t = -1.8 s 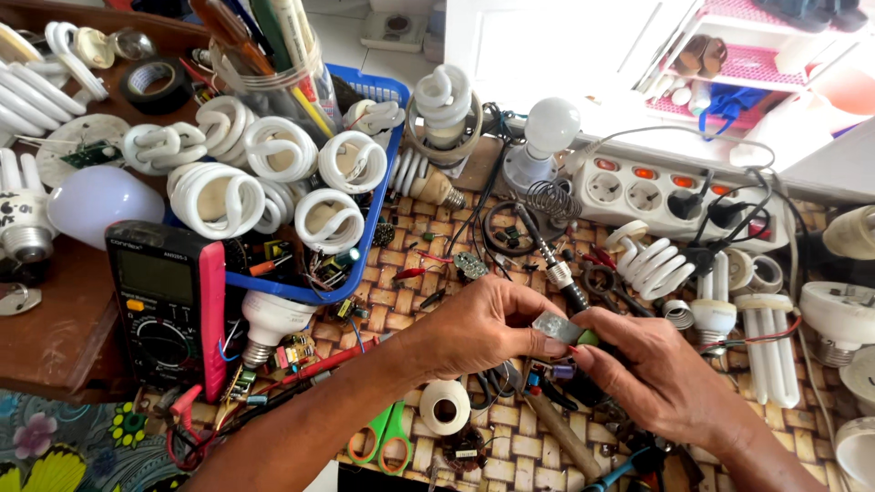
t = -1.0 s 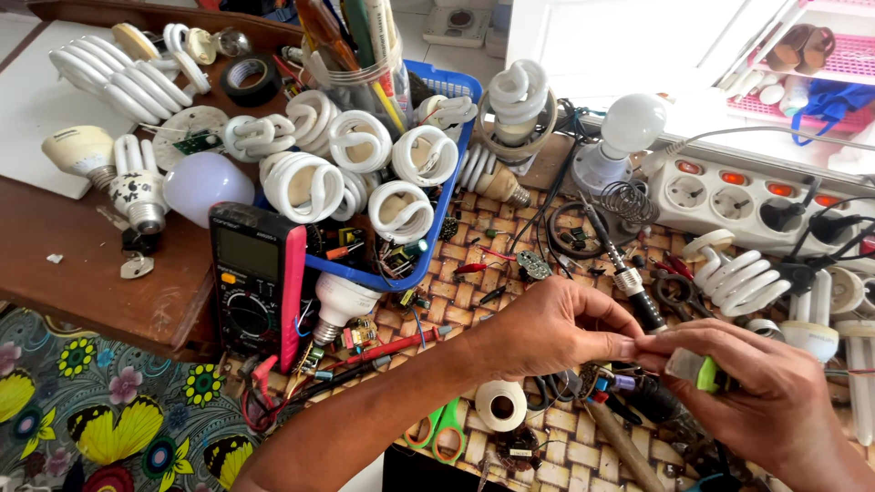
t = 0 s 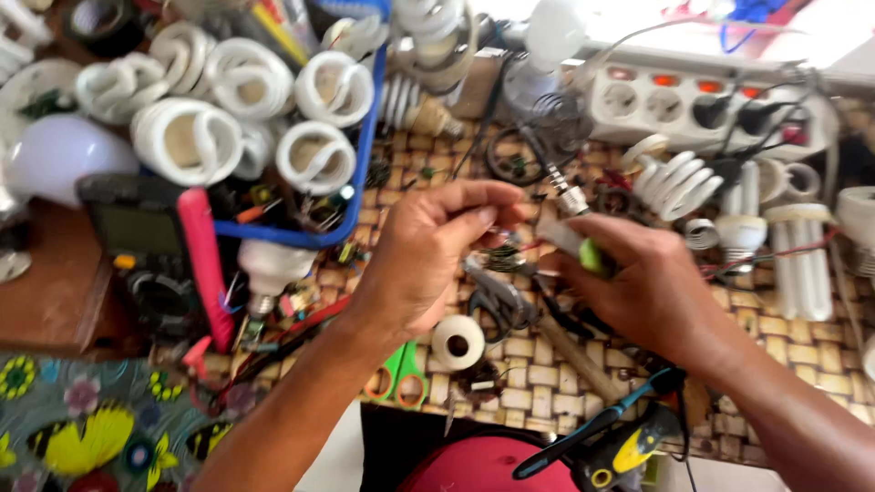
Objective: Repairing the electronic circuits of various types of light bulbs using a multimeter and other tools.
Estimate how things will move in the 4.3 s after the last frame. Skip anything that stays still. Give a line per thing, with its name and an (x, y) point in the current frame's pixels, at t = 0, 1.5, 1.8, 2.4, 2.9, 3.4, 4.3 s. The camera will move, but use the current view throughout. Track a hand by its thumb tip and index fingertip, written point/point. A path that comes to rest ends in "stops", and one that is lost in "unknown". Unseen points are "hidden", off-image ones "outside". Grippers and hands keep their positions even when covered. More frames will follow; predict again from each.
yellow-green utility knife: (591, 256) (428, 281) stops
small round circuit board with purple capacitor and wires: (500, 251) (277, 380) (162, 424) (150, 405) (148, 407) (156, 416) (170, 432)
black rotary dial of multimeter: (165, 297) (165, 297) (165, 297) (154, 306) (165, 305) (150, 314) (160, 310)
left hand: (504, 213)/(521, 193) (258, 344)/(262, 323) (127, 405)/(121, 389) (124, 380)/(108, 376) (128, 382)/(109, 380) (134, 383)/(115, 377) (142, 407)/(136, 394)
right hand: (546, 265)/(559, 237) (326, 307)/(328, 289) (129, 356)/(144, 338) (121, 329)/(155, 322) (151, 303)/(167, 312) (119, 333)/(150, 327) (176, 332)/(174, 318)

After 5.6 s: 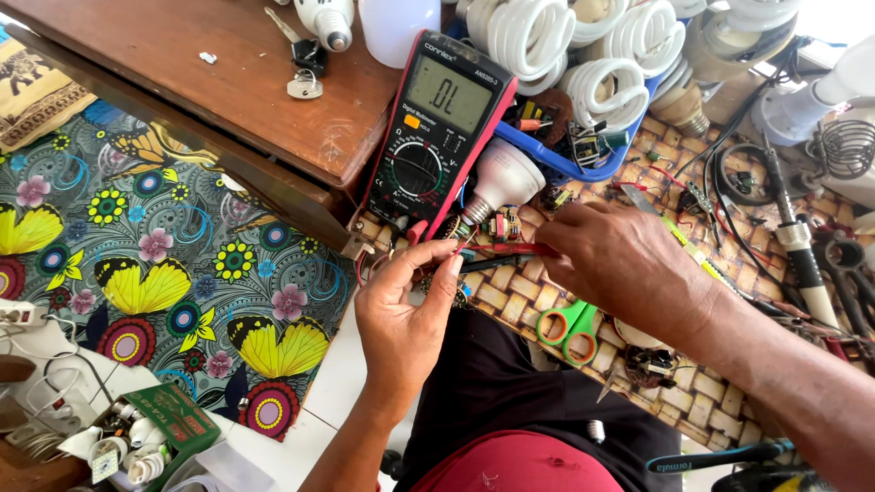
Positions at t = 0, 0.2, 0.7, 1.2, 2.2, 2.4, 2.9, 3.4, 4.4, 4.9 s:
small round circuit board with purple capacitor and wires: (454, 291) (457, 294) (462, 294) (446, 286) (469, 273) (508, 277) hidden hidden (518, 213) (541, 227)
red multimeter probe: (522, 249) (534, 250) (519, 241) (540, 265) (611, 246) (621, 240) (640, 197) (665, 177) (596, 180) (603, 191)
black multimeter probe: (495, 262) (495, 262) (495, 262) (495, 262) (535, 264) (558, 253) (560, 210) (550, 231) (572, 240) (571, 249)
left hand: (457, 257)/(450, 239) (457, 259)/(452, 243) (459, 263)/(464, 249) (432, 255)/(431, 240) (457, 241)/(462, 231) (524, 243)/(550, 226) (580, 230)/(565, 213) (596, 241)/(590, 226) (503, 196)/(496, 158) (539, 210)/(542, 181)
right hand: (545, 258)/(553, 252) (555, 256)/(554, 254) (557, 273)/(529, 284) (537, 278)/(516, 228) (625, 257)/(617, 245) (631, 232)/(613, 209) (601, 201)/(624, 156) (604, 220)/(581, 195) (579, 245)/(560, 210) (533, 258)/(551, 214)

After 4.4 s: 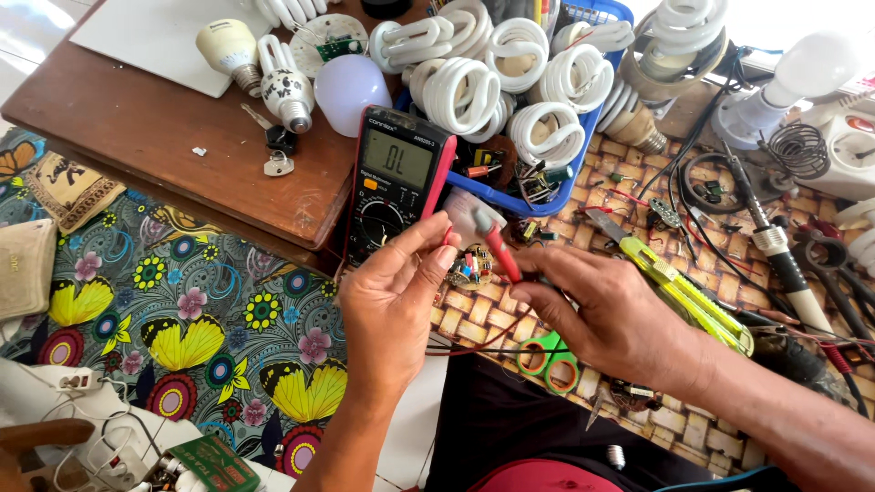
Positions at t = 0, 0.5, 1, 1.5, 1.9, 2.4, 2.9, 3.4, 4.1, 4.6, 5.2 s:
small round circuit board with purple capacitor and wires: (469, 267) (488, 280) (478, 309) (453, 284) (437, 291) (432, 312) (463, 306) (475, 303) (476, 302) (479, 302) (484, 307)
red multimeter probe: (499, 247) (518, 252) (539, 258) (516, 276) (484, 284) (474, 275) (496, 271) (506, 266) stops
black multimeter probe: (536, 280) (539, 286) (548, 291) (537, 310) (530, 322) (524, 322) (518, 322) (535, 322) (526, 317) stops
left hand: (451, 253)/(442, 218) (482, 265)/(485, 236) (488, 270)/(499, 248) (443, 260)/(443, 235) (440, 273)/(435, 250) (430, 254)/(436, 250) (456, 240)/(461, 250) (462, 236)/(469, 252) (460, 236)/(466, 241) (466, 238)/(470, 243) (469, 243)/(474, 246)
right hand: (519, 296)/(502, 263) (487, 309)/(497, 265) (499, 313)/(490, 293) (520, 309)/(487, 274) (505, 320)/(490, 281) (507, 295)/(485, 249) (498, 347)/(499, 310) (540, 347)/(506, 290) (497, 340)/(500, 305) stops

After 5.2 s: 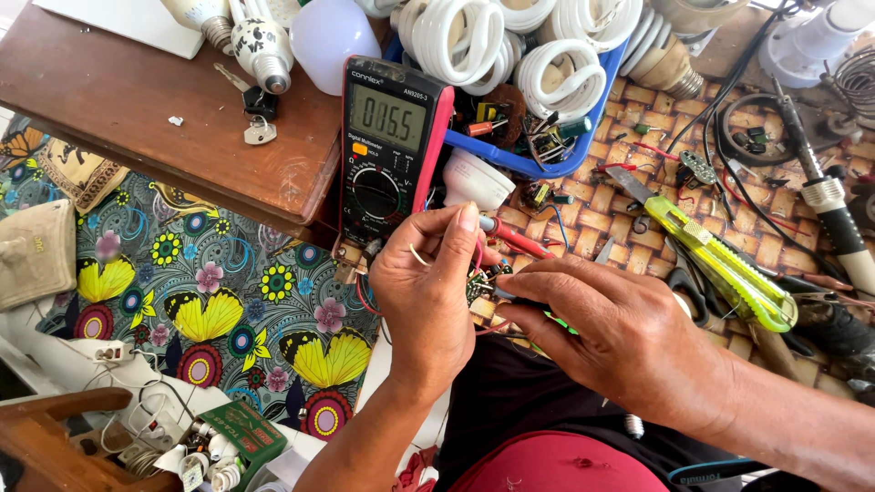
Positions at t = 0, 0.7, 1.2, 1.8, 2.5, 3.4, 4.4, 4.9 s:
small round circuit board with purple capacitor and wires: (485, 284) (507, 298) (467, 298) (471, 295) (552, 278) (740, 201) (723, 211) (762, 231)
red multimeter probe: (517, 239) (530, 254) (596, 181) (557, 209) stops
black multimeter probe: (530, 305) (553, 254) (581, 217) (569, 237) hidden hidden hidden hidden
left hand: (466, 214)/(474, 216) (516, 245)/(515, 231) (457, 232)/(458, 221) (460, 228)/(462, 220) (536, 212)/(535, 206) (718, 227)/(711, 174) (685, 228)/(681, 178) (727, 233)/(740, 203)
right hand: (504, 320)/(506, 287) (533, 269)/(531, 255) (596, 193)/(604, 169) (590, 197)/(598, 163) (573, 295)/(575, 255) (730, 256)/(779, 223) (799, 228)/(791, 237) (805, 257)/(819, 195)

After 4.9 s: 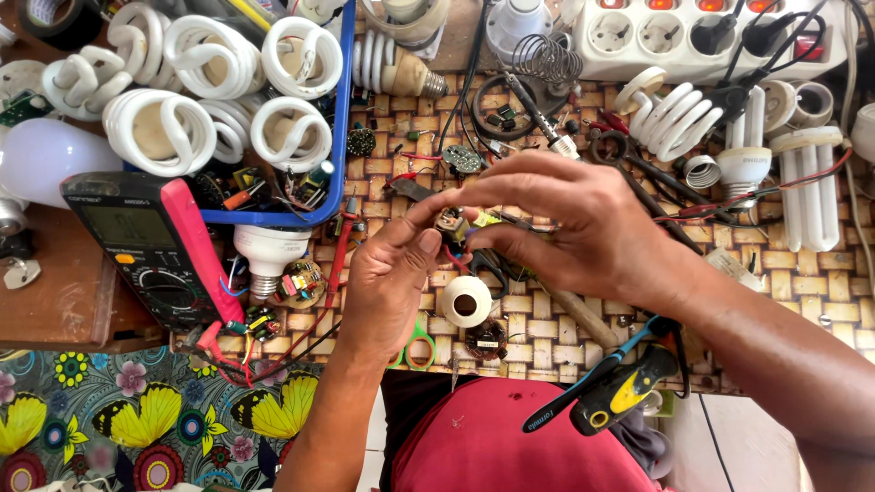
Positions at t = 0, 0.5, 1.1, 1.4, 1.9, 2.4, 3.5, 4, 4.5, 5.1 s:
yellow-green utility knife: (485, 219) (485, 219) (485, 219) (485, 219) (464, 216) (469, 234) (475, 255) stops
small round circuit board with purple capacitor and wires: (454, 227) (474, 249) (448, 255) (401, 246) (392, 249) (390, 253) (424, 250) (429, 254) (431, 254) (437, 254)
left hand: (436, 234)/(458, 195) (446, 242)/(460, 213) (423, 251)/(446, 227) (373, 242)/(395, 217) (353, 238)/(383, 217) (342, 239)/(384, 219) (395, 268)/(417, 213) (422, 281)/(417, 216) (418, 284)/(428, 235) (428, 286)/(410, 242)
right hand: (471, 246)/(458, 195) (482, 220)/(469, 210) (486, 214)/(475, 216) (535, 161)/(528, 159) (472, 242)/(486, 214) (482, 256)/(478, 228) (452, 281)/(436, 234) (453, 278)/(439, 244) (456, 278)/(453, 251) (462, 273)/(458, 254)

